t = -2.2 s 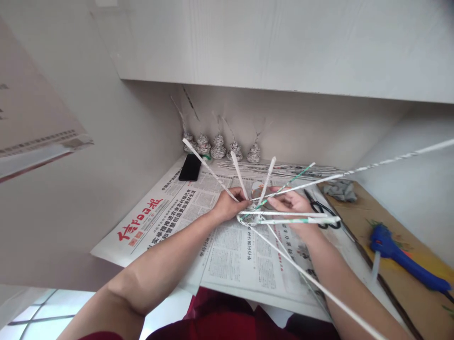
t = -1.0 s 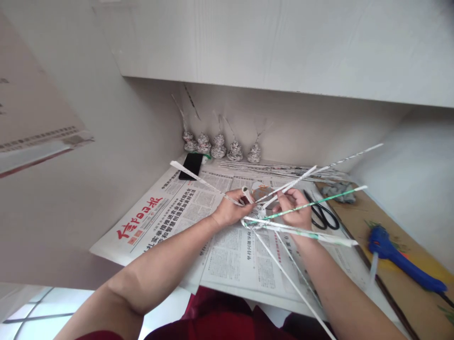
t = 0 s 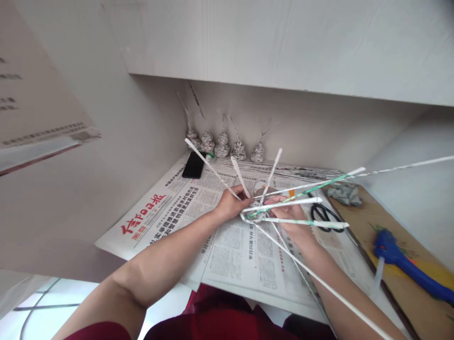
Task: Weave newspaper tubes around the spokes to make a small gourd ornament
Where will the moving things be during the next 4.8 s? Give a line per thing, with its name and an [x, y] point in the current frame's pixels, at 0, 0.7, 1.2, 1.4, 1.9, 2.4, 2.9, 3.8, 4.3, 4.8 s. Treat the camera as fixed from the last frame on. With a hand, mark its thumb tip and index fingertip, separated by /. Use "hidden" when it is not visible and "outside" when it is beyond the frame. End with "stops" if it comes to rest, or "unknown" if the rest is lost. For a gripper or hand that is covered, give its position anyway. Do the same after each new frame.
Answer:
woven newspaper gourd with long spokes: [253, 212] [250, 201] [254, 213] [252, 212] [252, 215] [253, 217] [258, 213] [259, 215] stops
right hand: [268, 202]/[269, 204] [271, 198]/[270, 202] [263, 200]/[264, 202] [261, 203]/[262, 205] [261, 206]/[262, 205] [258, 207]/[260, 207] [264, 204]/[268, 205] [263, 206]/[265, 204] [262, 207]/[262, 206] unknown

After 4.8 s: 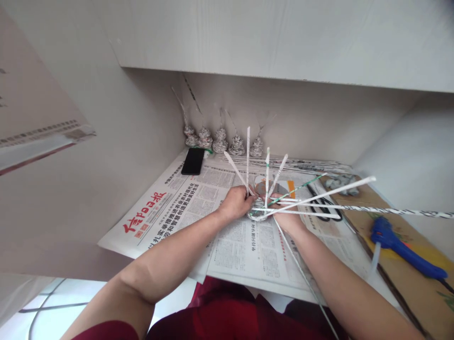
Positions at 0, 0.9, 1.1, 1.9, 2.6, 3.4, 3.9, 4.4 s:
woven newspaper gourd with long spokes: [260, 211] [255, 215] [255, 217] [253, 216] [253, 215] [252, 214] [248, 209] [248, 205]
left hand: [255, 196]/[257, 198] [257, 206]/[256, 203] [258, 209]/[254, 205] [259, 205]/[257, 204] [262, 204]/[257, 201] [259, 203]/[256, 201] [250, 193]/[248, 193] [250, 192]/[250, 189]

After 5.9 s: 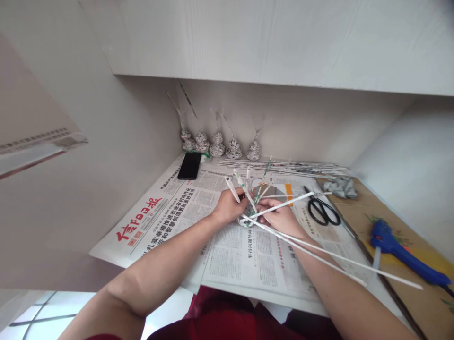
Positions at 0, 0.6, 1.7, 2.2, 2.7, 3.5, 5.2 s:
left hand: [249, 199]/[253, 197] [251, 200]/[255, 195] [246, 200]/[255, 194] [245, 215]/[258, 197] [252, 213]/[254, 208] [249, 209]/[251, 209] [255, 207]/[252, 205]
right hand: [254, 207]/[256, 205] [256, 206]/[255, 203] [262, 209]/[260, 208] [264, 209]/[261, 209] [262, 211]/[258, 210] [261, 211]/[256, 213] [258, 208]/[260, 209]

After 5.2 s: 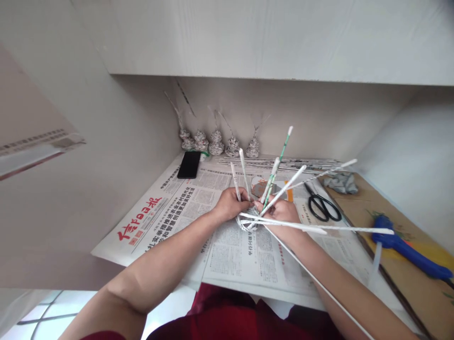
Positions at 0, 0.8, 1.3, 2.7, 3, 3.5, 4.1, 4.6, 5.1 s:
left hand: [254, 204]/[251, 202] [252, 203]/[255, 200] [246, 199]/[252, 198] [250, 197]/[253, 198] [249, 198]/[256, 196] [252, 204]/[250, 201] [250, 202]/[252, 202] [249, 201]/[250, 200] [254, 202]/[253, 199]
right hand: [257, 205]/[259, 207] [270, 187]/[272, 190] [259, 199]/[261, 205] [252, 203]/[257, 201] [255, 202]/[260, 205] [258, 204]/[259, 204] stops

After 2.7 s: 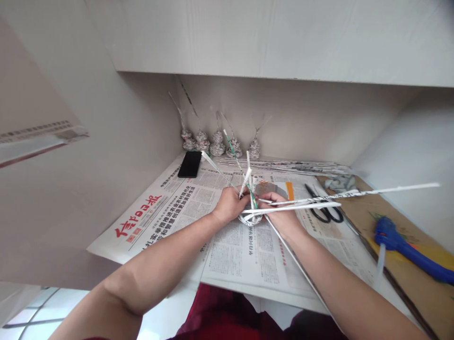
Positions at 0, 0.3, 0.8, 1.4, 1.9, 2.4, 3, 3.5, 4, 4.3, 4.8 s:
woven newspaper gourd with long spokes: [251, 215] [252, 215] [251, 214] [250, 216] [251, 214] [252, 214] [250, 214] [246, 207] [242, 205] [239, 206] [237, 211]
left hand: [252, 196]/[255, 198] [250, 197]/[258, 195] [254, 203]/[251, 200] [252, 201]/[253, 202] [251, 201]/[251, 200] [256, 201]/[255, 199] [260, 203]/[255, 203] [255, 192]/[251, 190] [251, 193]/[250, 191] [249, 192]/[247, 192] [251, 200]/[249, 199]
right hand: [254, 202]/[259, 200] [257, 202]/[262, 204] [260, 203]/[261, 204] [256, 202]/[258, 202] [255, 200]/[258, 202] [257, 201]/[258, 203] [257, 202]/[258, 197] [264, 198]/[265, 198] [255, 218]/[261, 203] [261, 208]/[260, 193] [263, 204]/[259, 200]

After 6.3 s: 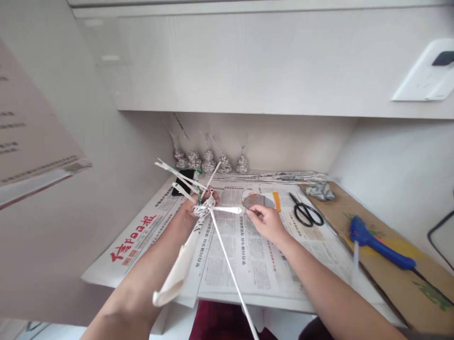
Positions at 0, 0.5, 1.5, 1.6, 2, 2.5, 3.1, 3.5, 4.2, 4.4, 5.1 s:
woven newspaper gourd with long spokes: [203, 207] [206, 209] [210, 210] [211, 210] [219, 220] [221, 222] [221, 223] [221, 223] [221, 224] [221, 225] [188, 203]
blue hot glue gun: [370, 240] [370, 240] [369, 232] [358, 228] [308, 229] [282, 225] [280, 227] [271, 232] [269, 235] [267, 242] hidden
left hand: [210, 195]/[211, 193] [213, 197]/[214, 195] [217, 202]/[219, 200] [219, 202]/[222, 202] [229, 210]/[233, 210] [233, 214]/[237, 213] [233, 213]/[237, 213] [234, 216]/[238, 214] [234, 217]/[235, 215] [235, 219]/[236, 215] [194, 191]/[197, 187]
right hand: [248, 212]/[248, 216] [288, 203]/[286, 205] [375, 242]/[366, 235] [356, 234]/[351, 231] [307, 238]/[308, 253] [277, 235]/[276, 243] [276, 239]/[270, 233] [271, 247]/[270, 245] [270, 246]/[274, 244] [280, 250]/[280, 249] unknown

